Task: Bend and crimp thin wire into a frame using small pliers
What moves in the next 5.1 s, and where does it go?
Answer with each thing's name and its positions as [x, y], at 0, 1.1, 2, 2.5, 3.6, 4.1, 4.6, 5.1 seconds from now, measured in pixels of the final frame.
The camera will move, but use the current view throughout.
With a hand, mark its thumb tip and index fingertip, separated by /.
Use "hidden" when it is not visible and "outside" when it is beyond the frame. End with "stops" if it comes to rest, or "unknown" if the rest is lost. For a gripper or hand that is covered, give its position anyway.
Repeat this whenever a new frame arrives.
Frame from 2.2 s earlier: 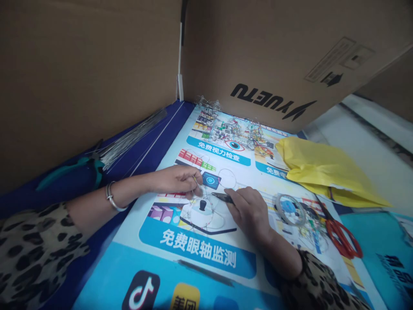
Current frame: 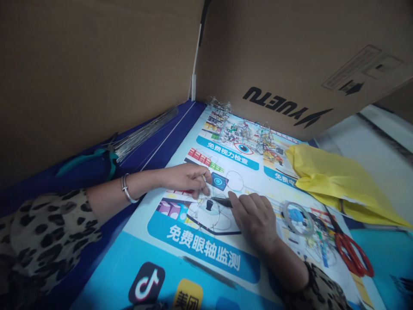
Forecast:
left hand: [207, 188]/[211, 186] [202, 191]/[208, 190] [202, 193]/[208, 191] [202, 193]/[208, 190] [210, 199]/[213, 200] [211, 201]/[211, 203] [211, 199]/[212, 203] [209, 197]/[211, 201]
right hand: [235, 204]/[229, 194] [232, 204]/[229, 195] [230, 203]/[226, 195] [231, 205]/[227, 196] [231, 205]/[228, 198] [232, 204]/[228, 199] [232, 204]/[229, 199] [236, 207]/[233, 203]

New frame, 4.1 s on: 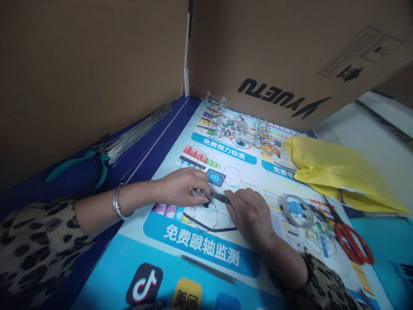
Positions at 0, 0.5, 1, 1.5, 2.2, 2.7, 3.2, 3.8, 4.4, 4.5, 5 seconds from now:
right hand: [229, 200]/[226, 195] [229, 201]/[226, 195] [234, 203]/[231, 199] [235, 204]/[229, 199] [232, 203]/[231, 207] stops

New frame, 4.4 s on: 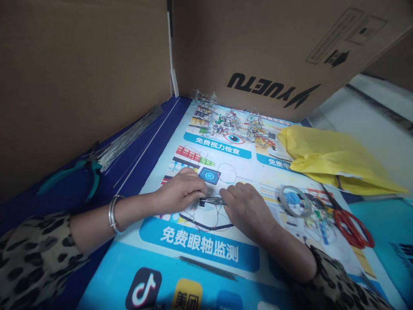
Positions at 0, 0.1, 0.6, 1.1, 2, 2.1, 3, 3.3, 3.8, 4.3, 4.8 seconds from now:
left hand: [205, 194]/[203, 199] [205, 194]/[203, 199] [205, 194]/[204, 199] [205, 195]/[204, 199] [205, 193]/[205, 197] [204, 192]/[205, 196] [200, 192]/[199, 195] [200, 191]/[198, 195] [197, 191]/[198, 195] [196, 190]/[196, 193] [196, 189]/[194, 193]

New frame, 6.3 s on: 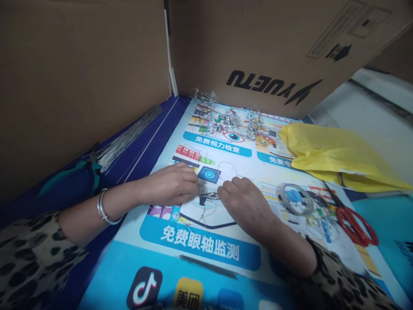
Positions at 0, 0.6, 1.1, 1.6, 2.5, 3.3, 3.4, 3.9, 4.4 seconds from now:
left hand: [195, 195]/[202, 196] [195, 192]/[194, 195] [196, 192]/[196, 195] stops

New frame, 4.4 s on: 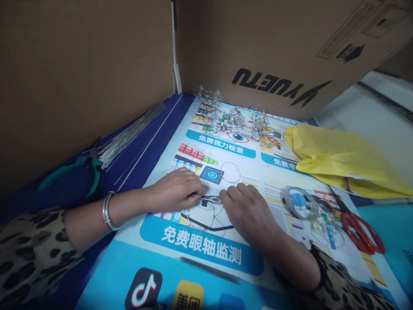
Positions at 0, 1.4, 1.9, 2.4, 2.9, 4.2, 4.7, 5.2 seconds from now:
small dark pliers: [216, 199] [215, 198] [216, 199] [224, 190] [221, 191] [212, 193] [212, 194] [211, 188]
thin wire frame: [204, 207] [203, 206] [204, 206] [205, 203] [204, 201] [203, 201] [203, 201] [202, 197]
left hand: [198, 194]/[199, 197] [197, 194]/[197, 198] [197, 194]/[197, 198] [198, 191]/[199, 194] [197, 188]/[195, 191] [195, 188]/[195, 191] [194, 188]/[193, 191] [195, 184]/[193, 187]
right hand: [228, 200]/[227, 204] [229, 200]/[226, 204] [229, 200]/[226, 204] [230, 195]/[227, 192] [224, 197]/[228, 195] [214, 200]/[222, 197] [214, 200]/[221, 197] [213, 194]/[222, 192]

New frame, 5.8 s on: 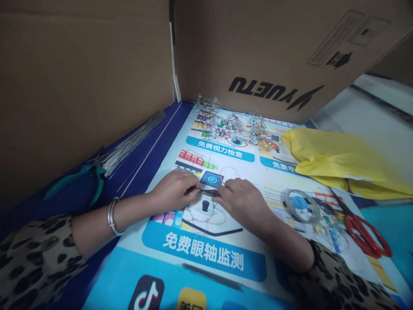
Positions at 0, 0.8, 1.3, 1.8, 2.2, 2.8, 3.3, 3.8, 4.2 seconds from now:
small dark pliers: [213, 193] [216, 181] [213, 188] [215, 189] [217, 188] [216, 190] [215, 190] [216, 192] [219, 191]
thin wire frame: [203, 201] [204, 187] [202, 191] [205, 194] [205, 195] [204, 198] [205, 199] stops
left hand: [197, 189]/[196, 192] [199, 178]/[198, 182] [197, 183]/[195, 187] [199, 186]/[201, 189] [199, 183]/[194, 188] [198, 183]/[195, 188] [200, 187]/[199, 191] [203, 195]/[205, 198] [208, 187]/[201, 194]
right hand: [215, 198]/[222, 196] [219, 186]/[226, 184] [216, 193]/[223, 190] [218, 194]/[224, 189] [219, 194]/[225, 190] [217, 195]/[223, 192] stops

